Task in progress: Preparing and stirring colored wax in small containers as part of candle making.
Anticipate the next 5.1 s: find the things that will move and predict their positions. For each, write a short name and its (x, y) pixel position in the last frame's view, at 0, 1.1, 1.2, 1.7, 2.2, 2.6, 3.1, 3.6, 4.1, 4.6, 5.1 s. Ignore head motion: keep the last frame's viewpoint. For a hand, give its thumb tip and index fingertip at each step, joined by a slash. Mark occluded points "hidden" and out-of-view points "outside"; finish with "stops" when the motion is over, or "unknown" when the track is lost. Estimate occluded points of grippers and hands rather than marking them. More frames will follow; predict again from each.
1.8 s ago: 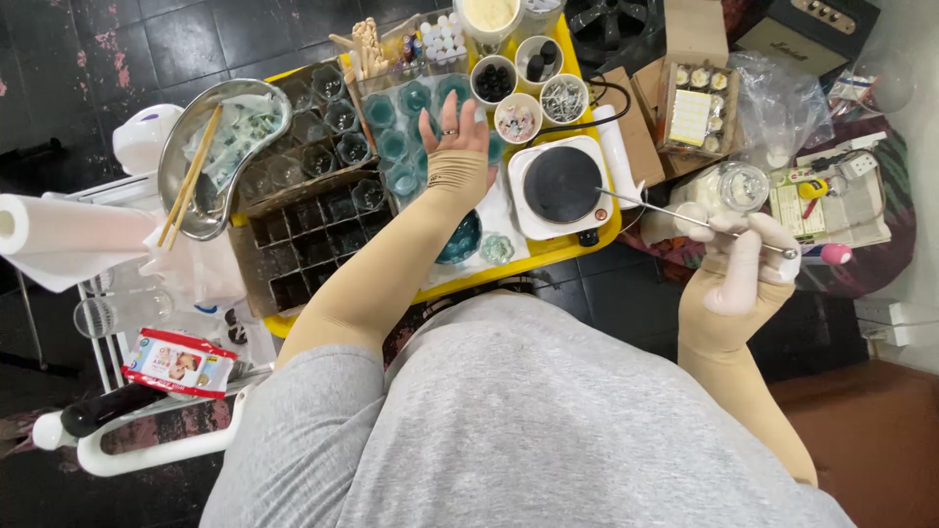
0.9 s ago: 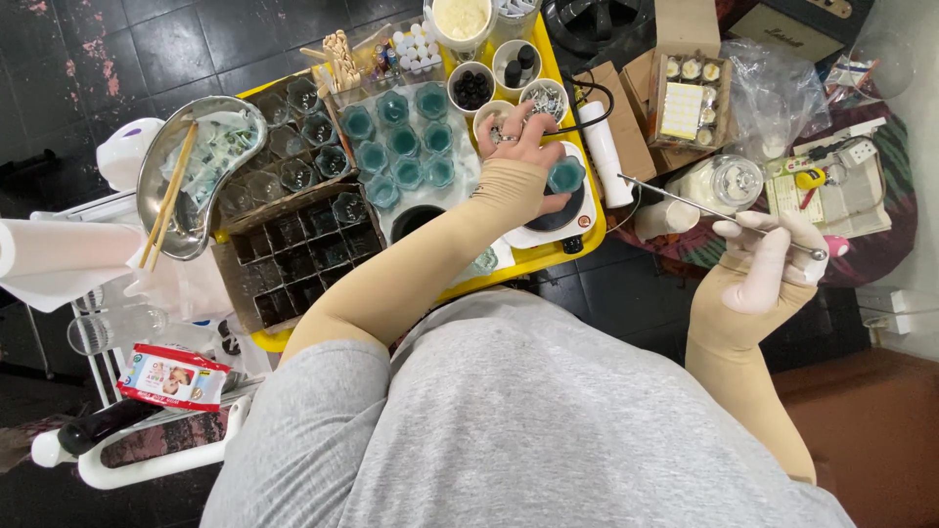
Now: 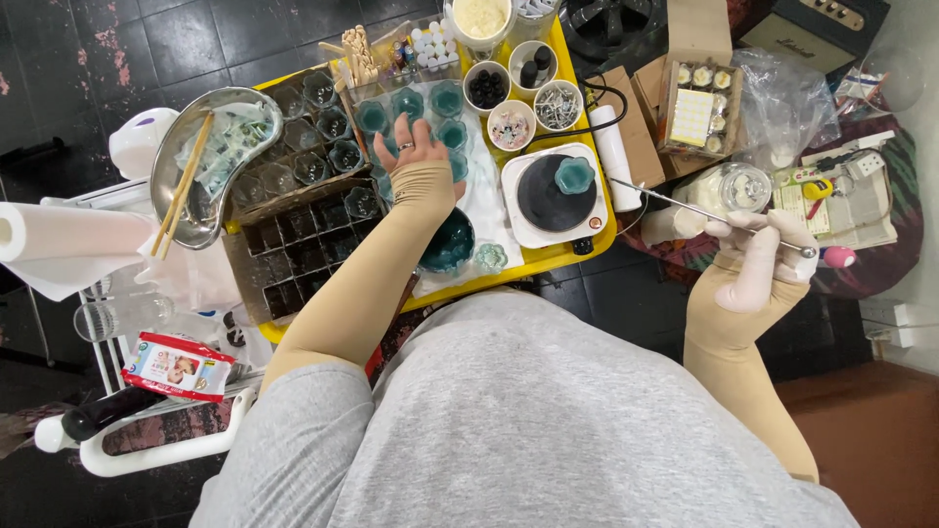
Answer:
long metal stirring spoon: (712, 216) (713, 222) (712, 222) (710, 215) (712, 220) (732, 221) (735, 229) (726, 226) (724, 223) (729, 224) (732, 217)
hexagonal glass of teal wax: (456, 167) (543, 190) stops
hexagonal glass of teal wax: (415, 170) (415, 170) (415, 170) (415, 170) (419, 170) (523, 210) (572, 210) (574, 216) (584, 220) stops
left hand: (462, 191)/(434, 163) (518, 220)/(494, 152) (477, 204)/(456, 158) (435, 186)/(392, 154) (427, 190)/(391, 167) (516, 230)/(503, 191) (552, 231)/(545, 199) (557, 241)/(544, 200) (558, 244)/(541, 186) (535, 212)/(527, 170) (511, 273)/(489, 231)
right hand: (769, 233)/(771, 222) (774, 240)/(773, 228) (771, 239)/(774, 226) (771, 229)/(769, 219) (772, 238)/(772, 226) (796, 243)/(798, 225) (795, 250)/(795, 238) (786, 244)/(785, 234) (785, 244)/(785, 232) (789, 244)/(792, 231) (797, 240)/(797, 224)

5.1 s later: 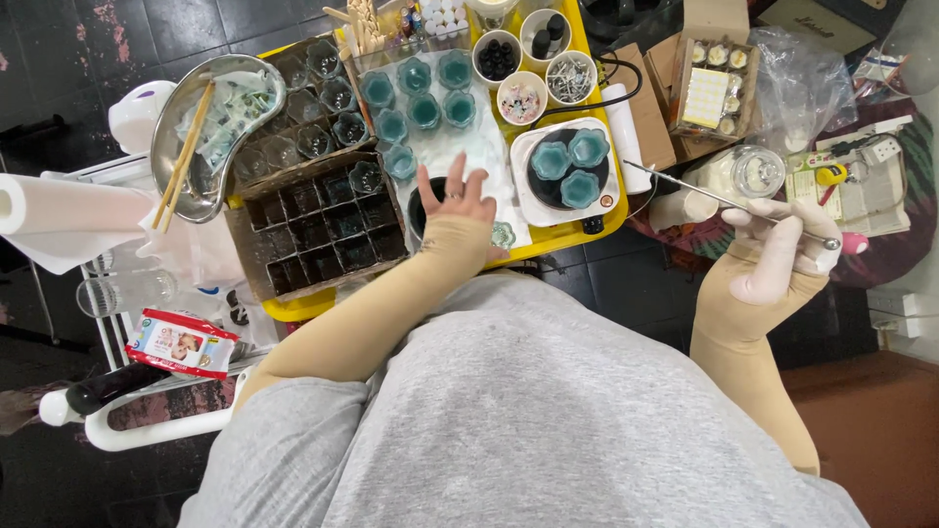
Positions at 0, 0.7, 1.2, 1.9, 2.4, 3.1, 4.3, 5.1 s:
long metal stirring spoon: (729, 202) (734, 208) (689, 222) (527, 265) (516, 270) (514, 256) (555, 207) (530, 199)
clear glass with wax residue: (502, 235) (510, 233) (491, 215) (466, 209) (458, 205) (431, 220) (474, 217) hidden
left hand: (504, 257)/(483, 213) (494, 234)/(493, 222) (511, 236)/(492, 195) (498, 227)/(485, 191) (496, 218)/(479, 182) (475, 230)/(460, 198) (492, 225)/(476, 202) (450, 228)/(465, 187)
right hand: (794, 226)/(795, 210) (804, 234)/(805, 220) (761, 235)/(766, 236) (575, 308)/(534, 305) (566, 321)/(517, 321) (545, 279)/(527, 284) (601, 203)/(590, 209) (568, 193)/(559, 189)

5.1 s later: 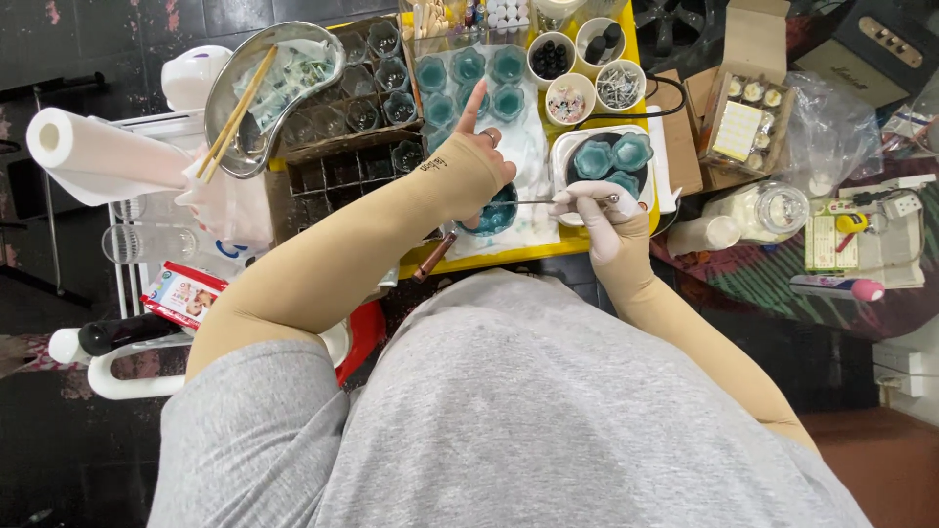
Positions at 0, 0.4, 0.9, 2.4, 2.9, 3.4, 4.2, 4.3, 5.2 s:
long metal stirring spoon: (543, 202) (540, 209) (541, 204) (568, 214) (581, 214) (694, 236) (647, 168) (644, 168) (619, 185)
hexagonal glass of teal wax: (593, 158) (593, 158) (593, 158) (593, 158) (593, 158) (593, 158) (591, 182) (598, 184) (594, 174)
left hand: (460, 222)/(480, 184) (454, 217)/(481, 188) (466, 220)/(492, 186) (443, 209)/(422, 178) (445, 189)/(416, 147) (442, 173)/(415, 113) (566, 217)/(585, 163) (568, 217)/(585, 164) (574, 206)/(571, 167)
right hand: (581, 201)/(572, 196) (571, 217)/(559, 218) (572, 207)/(561, 205) (609, 220)/(593, 213) (621, 225)/(608, 217) (765, 264)/(755, 254) (644, 171)/(629, 158) (635, 170)/(620, 161) (614, 192)/(601, 187)

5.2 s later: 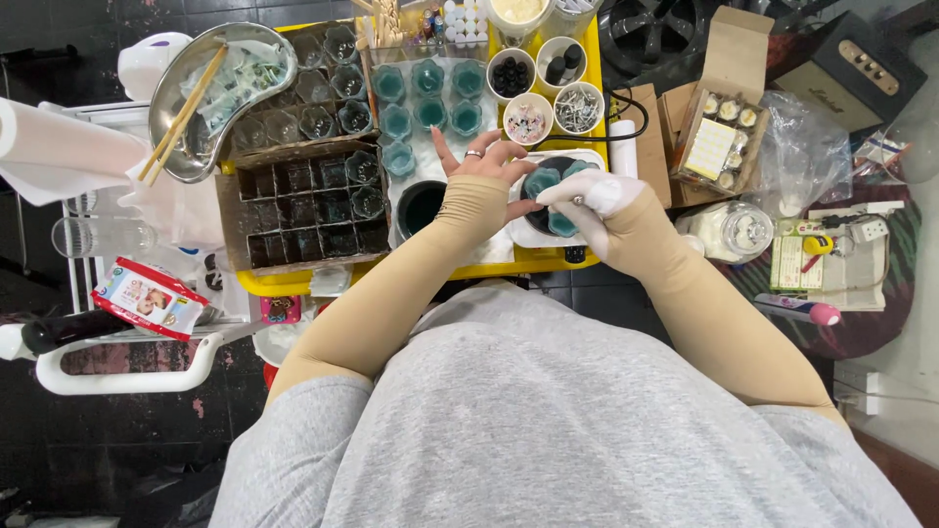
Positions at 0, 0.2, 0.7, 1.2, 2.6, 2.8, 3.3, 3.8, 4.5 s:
right hand: (562, 202)/(549, 196) (575, 193)/(562, 188) (570, 182)/(559, 182) (566, 186)/(557, 180) (583, 191)/(575, 183) (579, 191)/(571, 183) (563, 194)/(552, 184) (573, 188)/(561, 184) (563, 201)/(552, 196)

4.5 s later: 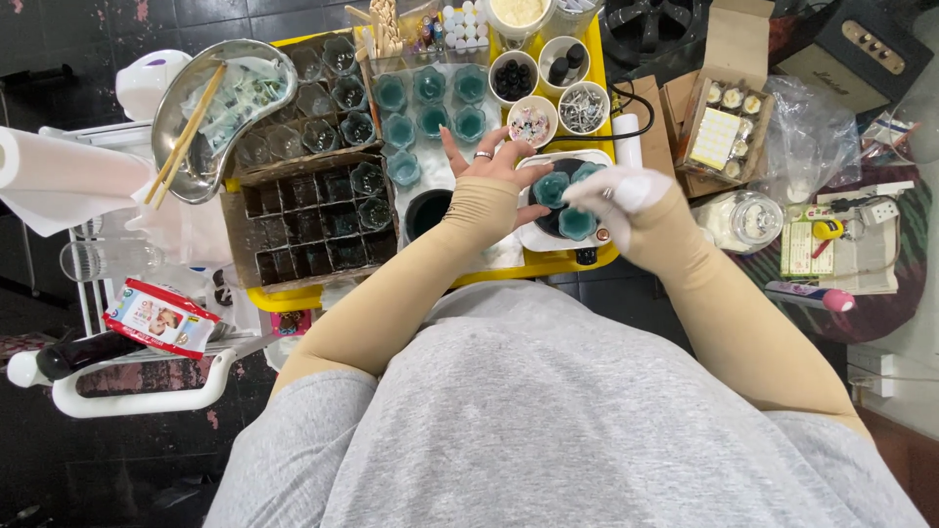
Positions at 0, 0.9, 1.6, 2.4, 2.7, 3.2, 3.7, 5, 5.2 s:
long metal stirring spoon: (587, 191) (592, 180) (612, 191) (631, 184) (609, 184) (602, 184) (594, 197) (608, 169) (605, 182)
left hand: (540, 218)/(549, 175) (536, 218)/(548, 173) (537, 219)/(546, 176) (548, 219)/(548, 164) (576, 217)/(561, 162) (575, 203)/(551, 170) stops
right hand: (583, 204)/(573, 200) (584, 191)/(574, 191) (612, 184)/(600, 189) (667, 172)/(655, 173) (616, 182)/(603, 178) (599, 188)/(589, 186) (595, 196)/(586, 196) (620, 171)/(608, 169) (616, 179)/(603, 175)

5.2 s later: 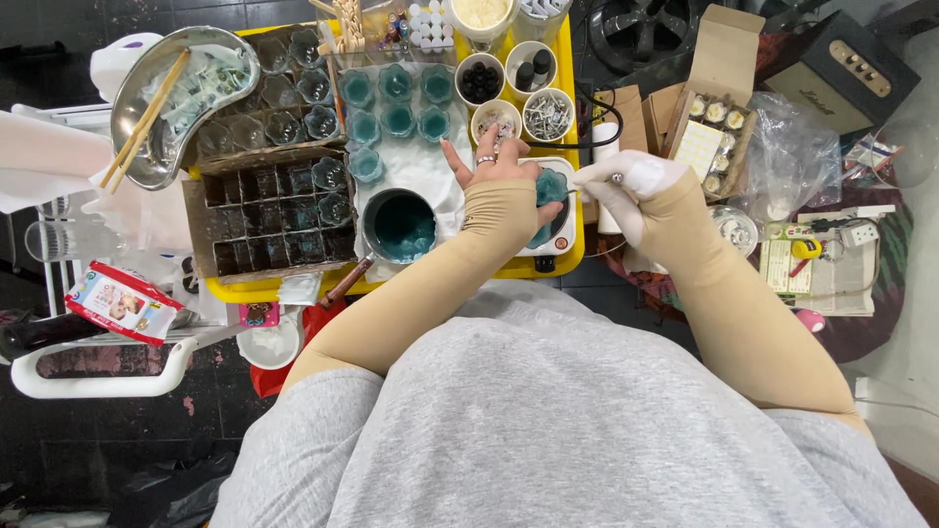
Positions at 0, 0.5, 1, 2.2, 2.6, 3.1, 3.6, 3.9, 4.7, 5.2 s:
long metal stirring spoon: (581, 188) (578, 179) (584, 184) (631, 165) (643, 165) (648, 190) (537, 244) (540, 244) (566, 258) (560, 256)
left hand: (555, 214)/(534, 185) (551, 216)/(529, 191) (547, 213)/(528, 194) (549, 217)/(530, 169) (510, 211)/(492, 173) (451, 206)/(433, 176) (413, 251)/(403, 224) (414, 259)/(408, 233) stops
right hand: (591, 186)/(579, 181) (591, 177)/(579, 171) (592, 181)/(574, 178) (660, 149)/(653, 144) (713, 141)/(703, 130) (738, 180)/(728, 160) (595, 252)/(585, 250) (588, 260)/(586, 255) (622, 282)/(630, 272) (599, 278)/(611, 277)

